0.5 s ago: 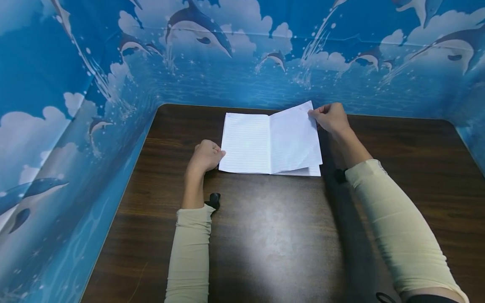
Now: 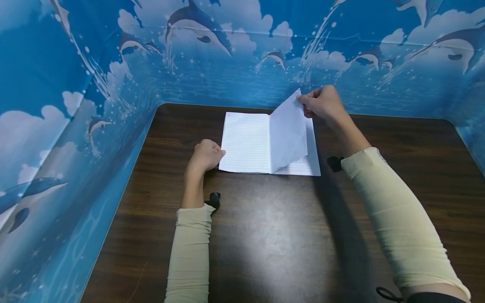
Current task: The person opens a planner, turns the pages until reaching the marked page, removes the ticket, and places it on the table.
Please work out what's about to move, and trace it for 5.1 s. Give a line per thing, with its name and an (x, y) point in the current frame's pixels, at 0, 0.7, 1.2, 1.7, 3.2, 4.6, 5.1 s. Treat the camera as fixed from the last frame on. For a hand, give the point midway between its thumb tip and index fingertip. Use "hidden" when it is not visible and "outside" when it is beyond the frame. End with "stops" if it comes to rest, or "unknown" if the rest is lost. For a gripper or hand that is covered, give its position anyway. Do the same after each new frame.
printed paper ticket: (305, 150) (305, 150) (305, 150) (305, 150) (286, 138) (288, 136) (290, 128)
right hand: (294, 101) (252, 95) (225, 111) (220, 124) (288, 121) (289, 121) (297, 114)

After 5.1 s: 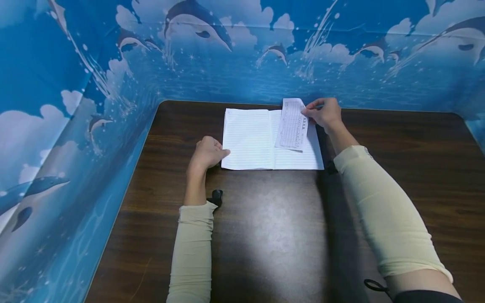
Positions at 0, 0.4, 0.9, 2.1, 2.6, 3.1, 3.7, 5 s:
white lined notebook: (271, 140) (271, 140) (271, 140) (271, 140) (271, 140) (272, 140) (273, 139) (295, 137)
printed paper ticket: (293, 125) (311, 113) (337, 118) (351, 140) stops
left hand: (219, 154) (219, 154) (219, 154) (219, 154) (219, 154) (220, 154) (224, 144) (314, 145)
right hand: (300, 109) (318, 100) (344, 105) (351, 119) (316, 120) (309, 125) stops

